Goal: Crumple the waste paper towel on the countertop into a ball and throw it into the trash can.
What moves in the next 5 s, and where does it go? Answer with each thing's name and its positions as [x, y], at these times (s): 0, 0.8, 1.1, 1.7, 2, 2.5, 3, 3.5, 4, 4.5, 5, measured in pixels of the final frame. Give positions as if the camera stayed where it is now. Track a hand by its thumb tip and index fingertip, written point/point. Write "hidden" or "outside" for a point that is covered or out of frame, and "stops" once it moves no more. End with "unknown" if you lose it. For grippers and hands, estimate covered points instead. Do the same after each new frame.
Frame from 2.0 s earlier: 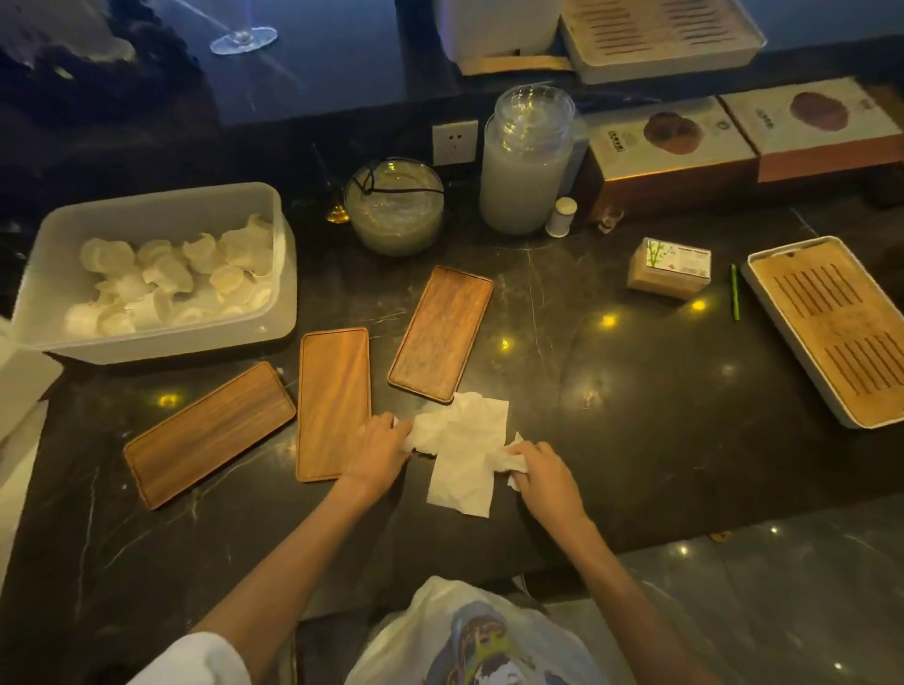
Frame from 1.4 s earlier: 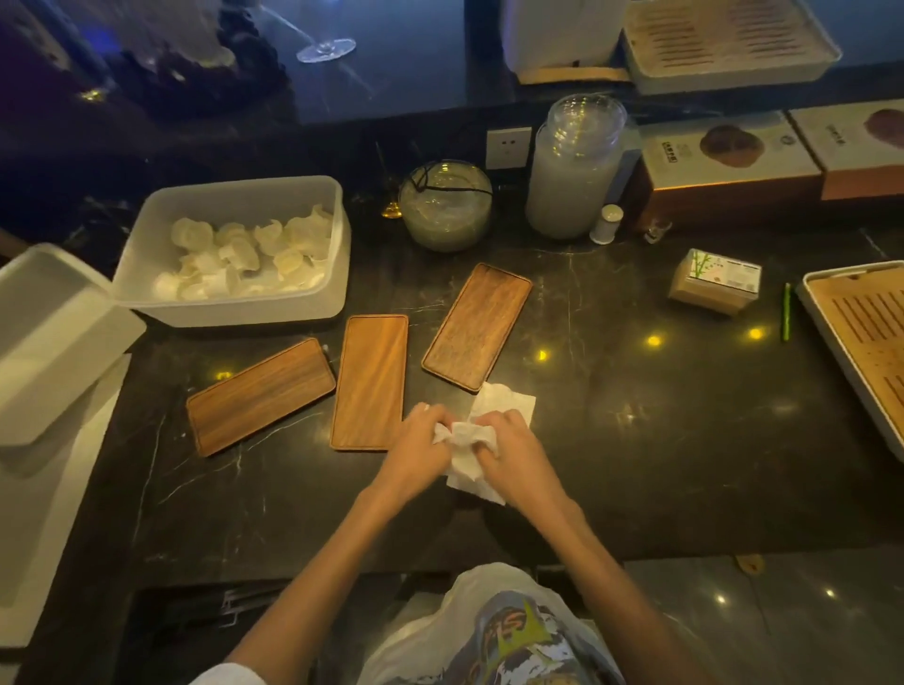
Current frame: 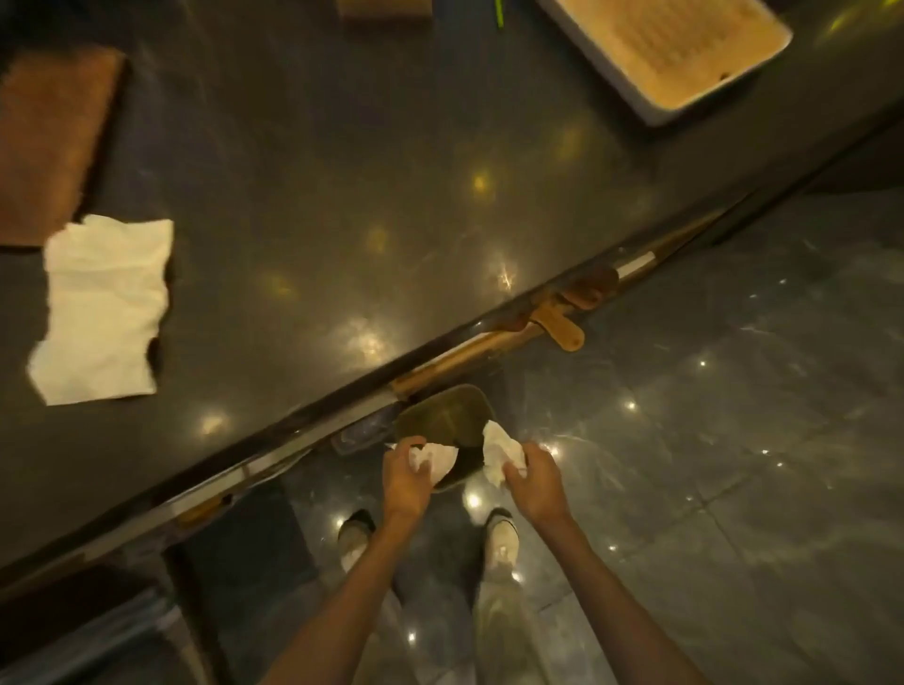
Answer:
small white paper towel: [435, 459] [430, 427] [430, 427] [430, 427] [430, 427] [430, 427] [430, 427] [430, 427] [430, 427] hidden hidden
small white paper towel: [500, 452] [464, 436] [464, 436] [464, 436] [464, 436] [464, 436] [464, 436] [464, 436] [464, 436] [464, 436] hidden
large white paper towel: [103, 308] [103, 308] [103, 308] [103, 308] [103, 308] [162, 314] [260, 356] [475, 485] [472, 476] [441, 432] [441, 432]
left hand: [426, 462]/[422, 448] [443, 459]/[438, 446] [433, 485]/[431, 484] outside outside outside [160, 362]/[161, 314] [436, 474]/[446, 476] [458, 458]/[454, 436] [438, 461]/[440, 442] [414, 488]/[419, 473]
right hand: [505, 462]/[512, 458] [469, 465]/[480, 439] [501, 474]/[508, 455] [132, 375]/[162, 356] [55, 292]/[77, 292] [114, 306]/[118, 283] [211, 341]/[207, 323] [500, 493]/[493, 484] [500, 470]/[493, 467] [459, 473]/[478, 453] [492, 478]/[502, 460]

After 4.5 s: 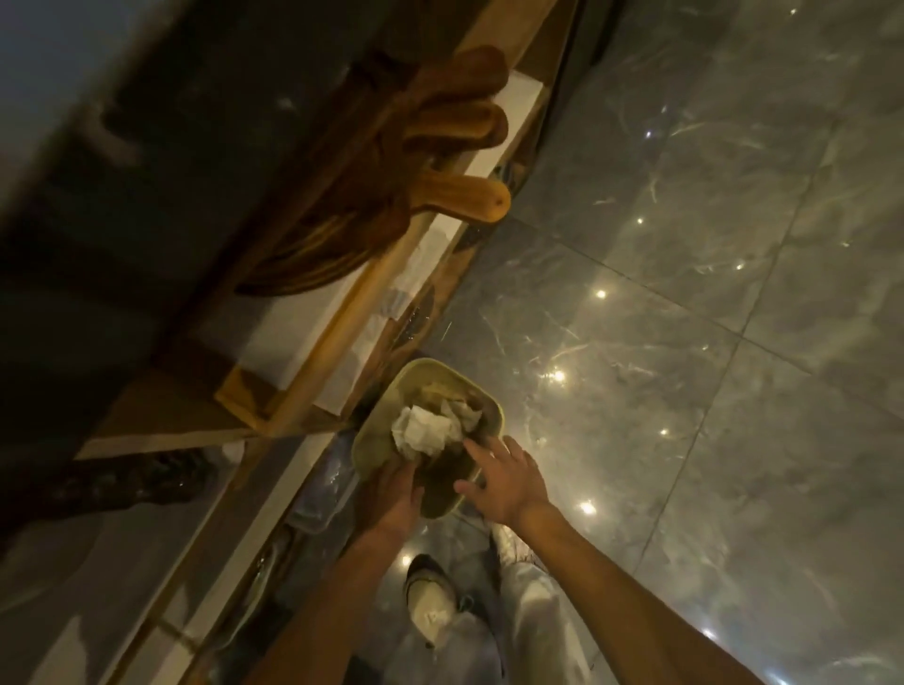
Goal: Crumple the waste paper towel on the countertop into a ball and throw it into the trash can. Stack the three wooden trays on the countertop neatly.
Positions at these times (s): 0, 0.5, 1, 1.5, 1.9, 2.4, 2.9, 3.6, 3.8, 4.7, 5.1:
left hand: [422, 481]/[414, 454] outside/[241, 662] unknown
right hand: [457, 479]/[468, 437] [431, 573]/[449, 480] unknown

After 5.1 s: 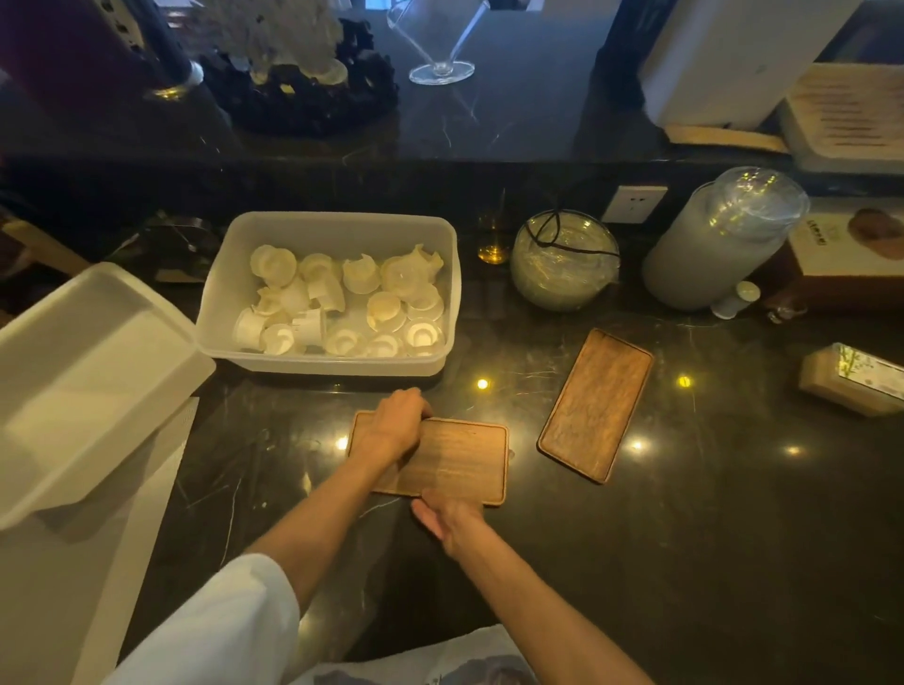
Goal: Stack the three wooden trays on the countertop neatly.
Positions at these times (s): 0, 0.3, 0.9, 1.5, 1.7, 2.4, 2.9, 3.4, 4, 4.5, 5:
brown striped wooden tray: [429, 458] [433, 464] [433, 476] [433, 476] [433, 476] hidden hidden hidden [497, 469] [501, 484] hidden
light brown wooden tray: hidden hidden hidden hidden hidden hidden hidden hidden [496, 480] [503, 497] hidden
dark brown wooden tray: [596, 405] [596, 405] [596, 405] [601, 410] [632, 425] [440, 474] [437, 479] [440, 473] [496, 464] [501, 477] [507, 487]
left hand: [414, 420]/[427, 415] [428, 421]/[435, 419] [522, 399]/[519, 406] [582, 452]/[548, 454] [568, 452]/[553, 436] [353, 466]/[356, 446] [357, 458]/[364, 444] [378, 465]/[373, 445] [416, 496]/[409, 470] [435, 503]/[419, 476] [443, 483]/[426, 457]
right hand: [416, 500]/[426, 488] [422, 505]/[425, 497] [605, 433]/[604, 438] [652, 358]/[647, 353] [702, 404]/[698, 400] [522, 490]/[524, 485] [525, 505]/[524, 496] [508, 497]/[522, 481] [571, 497]/[569, 468] [573, 503]/[574, 476] [581, 486]/[578, 463]

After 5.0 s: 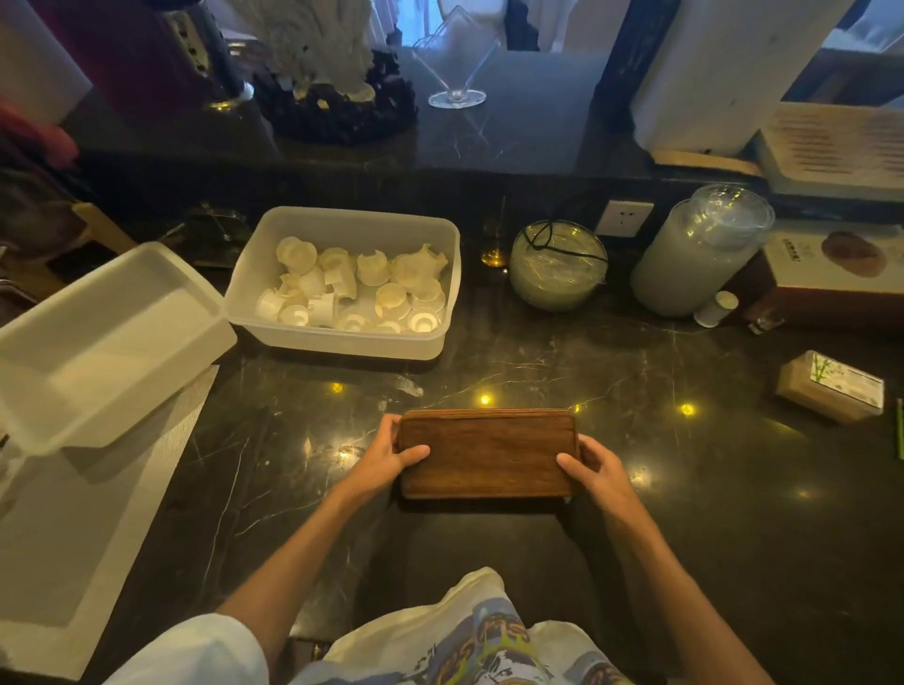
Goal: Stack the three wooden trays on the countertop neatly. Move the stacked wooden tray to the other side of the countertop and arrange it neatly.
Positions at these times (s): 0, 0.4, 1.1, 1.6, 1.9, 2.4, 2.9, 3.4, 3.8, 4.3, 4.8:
dark brown wooden tray: [487, 452] [514, 471] [679, 558] outside outside outside outside outside outside outside outside
left hand: [429, 444]/[416, 423] [444, 438]/[440, 439] [617, 501]/[601, 482] outside outside outside outside outside outside outside outside
right hand: [555, 456]/[556, 437] [594, 485]/[580, 478] [860, 647]/[768, 608] outside outside outside outside outside outside outside outside

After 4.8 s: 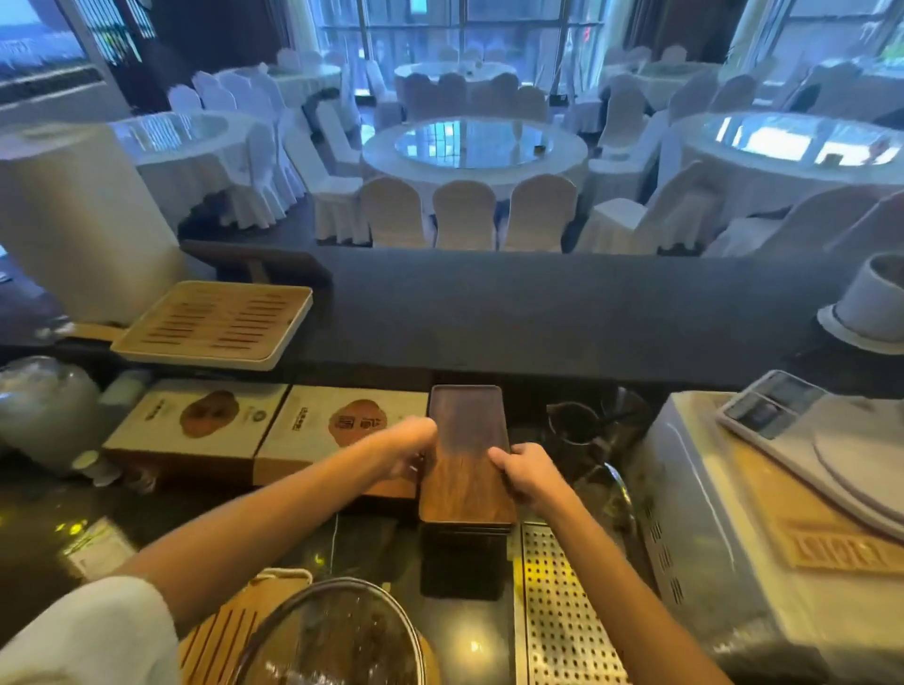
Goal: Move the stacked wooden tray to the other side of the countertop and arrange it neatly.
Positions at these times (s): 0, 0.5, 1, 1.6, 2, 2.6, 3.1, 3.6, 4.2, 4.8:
left hand: [447, 442]/[451, 448] [445, 456]/[447, 458] [447, 451]/[446, 447] [433, 476]/[448, 485] [419, 505]/[422, 510] [427, 509]/[425, 509] [427, 513]/[425, 508] [434, 514]/[451, 503] [432, 516]/[450, 508] [420, 542]/[438, 490]
right hand: [488, 447]/[495, 455] [482, 460]/[484, 459] [480, 462]/[483, 468] [514, 487]/[491, 492] [509, 483]/[472, 488] [495, 478]/[467, 486] [497, 475]/[465, 483] [505, 502]/[484, 509] [498, 490]/[473, 496] [459, 536]/[480, 489]

